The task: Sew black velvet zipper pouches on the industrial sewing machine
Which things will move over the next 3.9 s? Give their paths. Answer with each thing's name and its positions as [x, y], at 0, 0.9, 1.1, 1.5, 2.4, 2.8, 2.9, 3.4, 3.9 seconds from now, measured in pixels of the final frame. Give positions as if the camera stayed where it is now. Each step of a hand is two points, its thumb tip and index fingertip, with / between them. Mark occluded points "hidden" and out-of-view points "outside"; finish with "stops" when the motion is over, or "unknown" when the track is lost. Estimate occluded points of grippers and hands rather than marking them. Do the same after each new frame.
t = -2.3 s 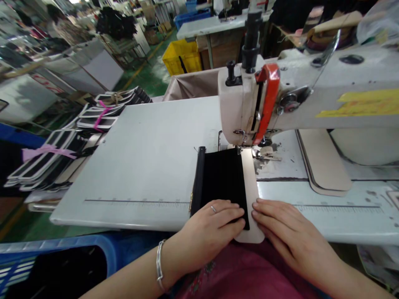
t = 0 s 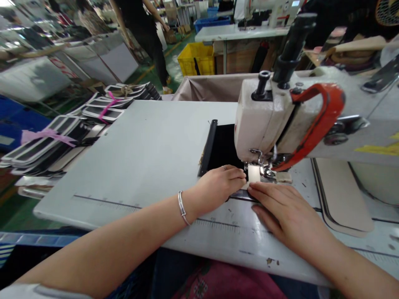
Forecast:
black velvet zipper panel: [223, 152] [221, 141] [221, 139] [220, 140] hidden hidden hidden hidden hidden
beige rounded strip: [343, 192] [343, 192] [343, 192] [343, 192] [340, 188] [339, 187] [342, 187] [275, 238] [258, 236]
left hand: [241, 187]/[247, 184] [240, 169]/[243, 172] [238, 166]/[244, 170] [236, 169]/[243, 174] unknown
right hand: [257, 208]/[249, 192] [254, 192]/[248, 178] [253, 191]/[247, 177] [253, 192]/[247, 181] unknown

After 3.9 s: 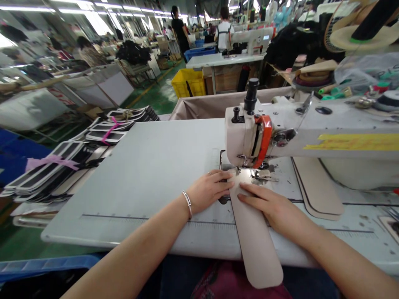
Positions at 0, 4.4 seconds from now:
left hand: [231, 193]/[236, 186] outside

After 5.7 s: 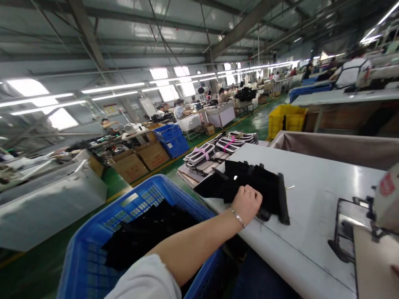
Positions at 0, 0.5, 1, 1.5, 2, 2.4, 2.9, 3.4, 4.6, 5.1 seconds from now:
stack of black velvet zipper panels: [249, 183] [262, 165] stops
black velvet zipper panel: hidden [247, 181] [247, 177] [326, 254] [319, 262] [333, 269] [336, 269] [344, 256] [341, 271] [336, 268]
left hand: [252, 195]/[256, 192] [253, 182]/[260, 172] [248, 176]/[247, 172] [297, 217]/[316, 227] [347, 226]/[349, 226] [364, 232]/[365, 234] [363, 227]/[367, 229] outside [367, 249]/[378, 244] [365, 247]/[377, 244]

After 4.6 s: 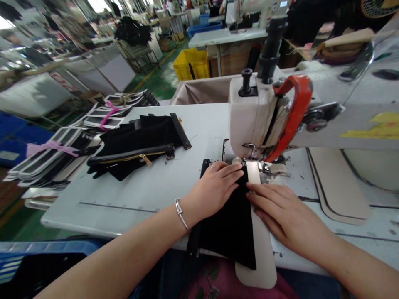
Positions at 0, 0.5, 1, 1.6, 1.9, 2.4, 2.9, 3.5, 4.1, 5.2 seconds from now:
beige rounded strip: [261, 224] [258, 223] [256, 210] [257, 209] [256, 200] [254, 184] [254, 179] [252, 173] [250, 166] hidden
black velvet zipper panel: [224, 218] [222, 218] [224, 198] [224, 196] [223, 188] [223, 170] [223, 166] [222, 157] [219, 143] [217, 135]
left hand: [239, 184]/[245, 174] [238, 183]/[245, 175] [244, 253]/[250, 237] [243, 244]/[251, 238] [243, 205]/[252, 191] [241, 191]/[250, 185] [242, 204]/[248, 202] [241, 191]/[245, 193] [239, 170]/[244, 170] [238, 167]/[240, 163]
right hand: [260, 212]/[246, 197] [258, 212]/[246, 198] [271, 239]/[255, 224] [275, 263]/[249, 248] [273, 257]/[247, 242] [268, 229]/[246, 217] [266, 218]/[252, 210] [261, 210]/[248, 199] [254, 193]/[248, 178] unknown

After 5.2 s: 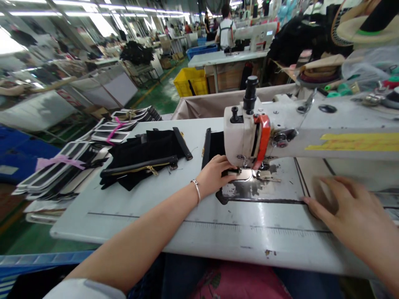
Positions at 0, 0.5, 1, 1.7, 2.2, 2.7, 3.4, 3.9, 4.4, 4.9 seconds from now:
beige rounded strip: hidden hidden [267, 225] [249, 227] [250, 227] [249, 225] [251, 224] [257, 229] [258, 230] [256, 226]
black velvet zipper panel: [138, 166] [138, 166] [138, 166] [138, 166] [138, 166] [130, 153] [222, 226] [223, 226] [225, 223] [225, 220]

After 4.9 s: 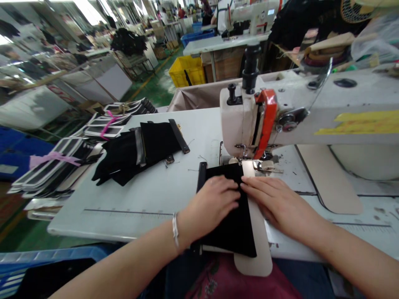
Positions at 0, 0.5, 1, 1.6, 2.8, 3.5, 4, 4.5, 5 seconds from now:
beige rounded strip: [258, 218] [256, 210] [257, 215] [256, 214] [254, 201] [250, 184] [249, 174] [248, 168] [247, 165]
black velvet zipper panel: [226, 213] [224, 202] [224, 211] [223, 213] [223, 191] [220, 176] [219, 163] [217, 150] [215, 142]
left hand: [240, 204]/[243, 199] [241, 260]/[251, 255] [237, 182]/[241, 170] [237, 180]/[241, 169] [244, 239]/[250, 237] [240, 216]/[246, 217] [237, 200]/[243, 200] [237, 179]/[241, 179] [234, 164]/[240, 166]
right hand: [259, 202]/[241, 189] [259, 225]/[244, 207] [259, 226]/[244, 208] [259, 224]/[244, 208] [273, 250]/[252, 235] [269, 230]/[245, 216] [260, 220]/[244, 207] [253, 201]/[244, 185] [249, 191]/[244, 173]

